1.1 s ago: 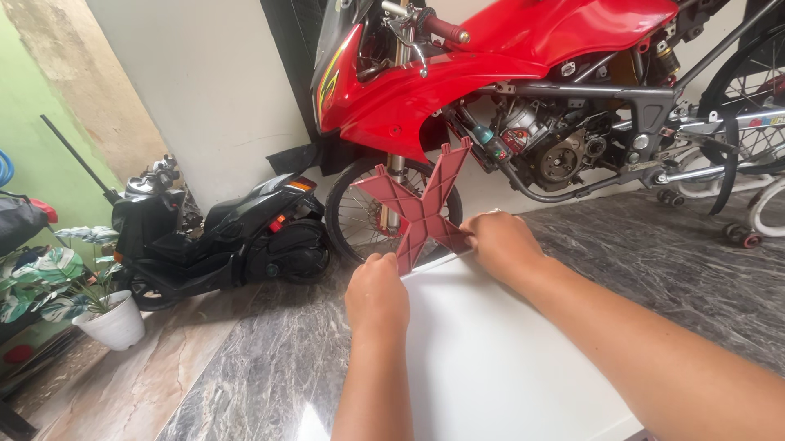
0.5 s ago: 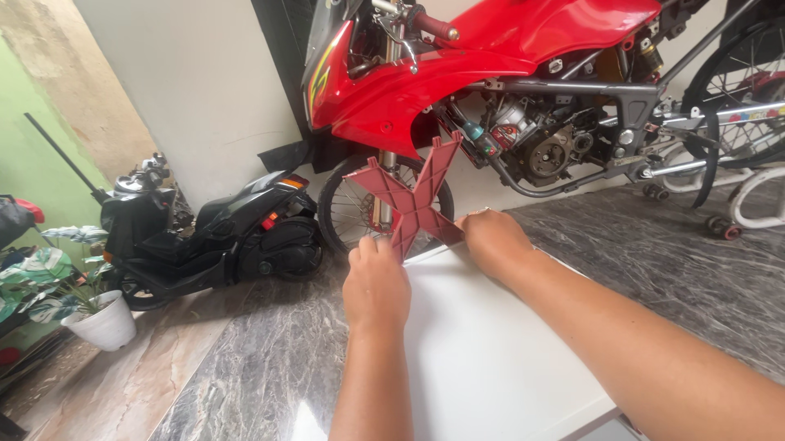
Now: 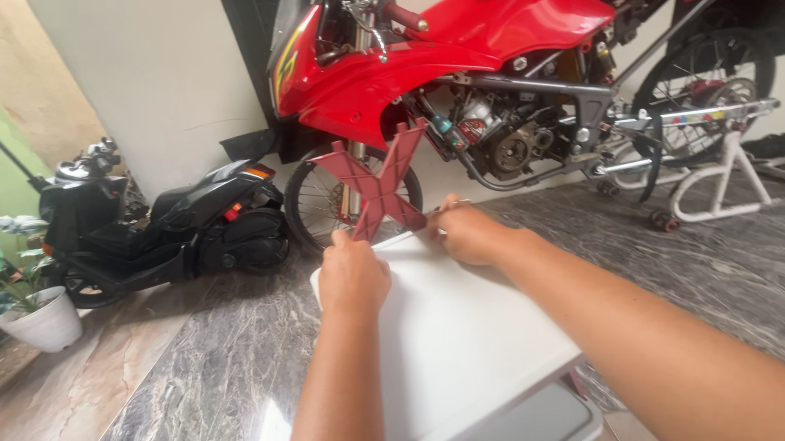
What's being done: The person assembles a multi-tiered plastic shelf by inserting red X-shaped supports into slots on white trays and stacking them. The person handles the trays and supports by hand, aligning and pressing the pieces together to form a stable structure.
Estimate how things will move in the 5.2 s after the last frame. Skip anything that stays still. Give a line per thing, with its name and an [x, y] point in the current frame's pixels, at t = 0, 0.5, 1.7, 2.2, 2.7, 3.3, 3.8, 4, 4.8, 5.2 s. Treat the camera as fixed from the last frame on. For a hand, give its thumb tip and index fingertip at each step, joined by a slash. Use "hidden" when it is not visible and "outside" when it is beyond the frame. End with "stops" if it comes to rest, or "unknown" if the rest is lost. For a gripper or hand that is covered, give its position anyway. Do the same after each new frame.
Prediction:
left hand: [379, 263]/[363, 266] [391, 277]/[365, 271] [520, 308]/[482, 298] [686, 406]/[687, 334] outside/[747, 413] outside outside outside outside outside
right hand: [445, 241]/[433, 238] [435, 308]/[448, 264] [653, 289]/[652, 277] [713, 366]/[680, 353] outside/[750, 431] outside outside outside outside outside

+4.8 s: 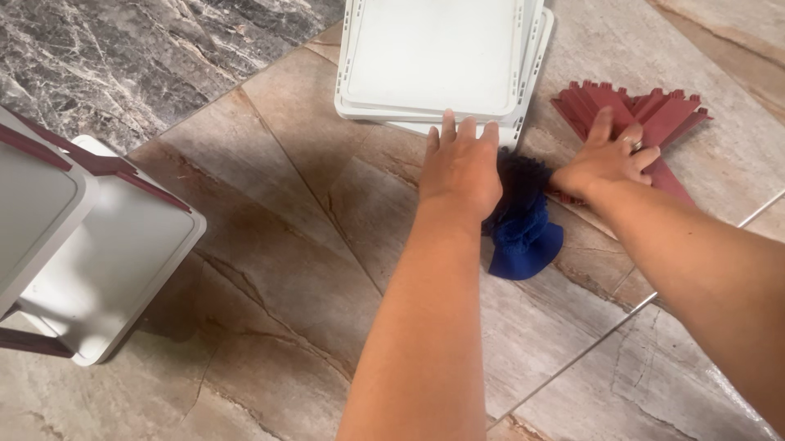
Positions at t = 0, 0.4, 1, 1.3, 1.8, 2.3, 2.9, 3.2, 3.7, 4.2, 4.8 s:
red X-shaped support: [623, 149] [605, 154] [573, 134] [558, 140] [414, 145] [417, 132] [417, 125] [331, 97] [259, 119] [237, 152] [226, 115]
left hand: [481, 164]/[489, 125] [471, 183]/[476, 148] [447, 194]/[449, 176] [431, 207]/[430, 184] [375, 213]/[355, 189] [354, 197]/[335, 159] [306, 202]/[289, 170] [273, 188]/[256, 159] [177, 166]/[131, 126] [197, 206]/[194, 169] [220, 187]/[190, 143]
right hand: [542, 175]/[613, 107] [556, 175]/[600, 122] [546, 160]/[637, 100] [532, 161]/[619, 102] [395, 168]/[478, 107] [415, 184]/[458, 135] [417, 147]/[468, 120] [352, 142]/[392, 97] [334, 131]/[320, 94] [313, 151]/[286, 111] [292, 140]/[288, 108]

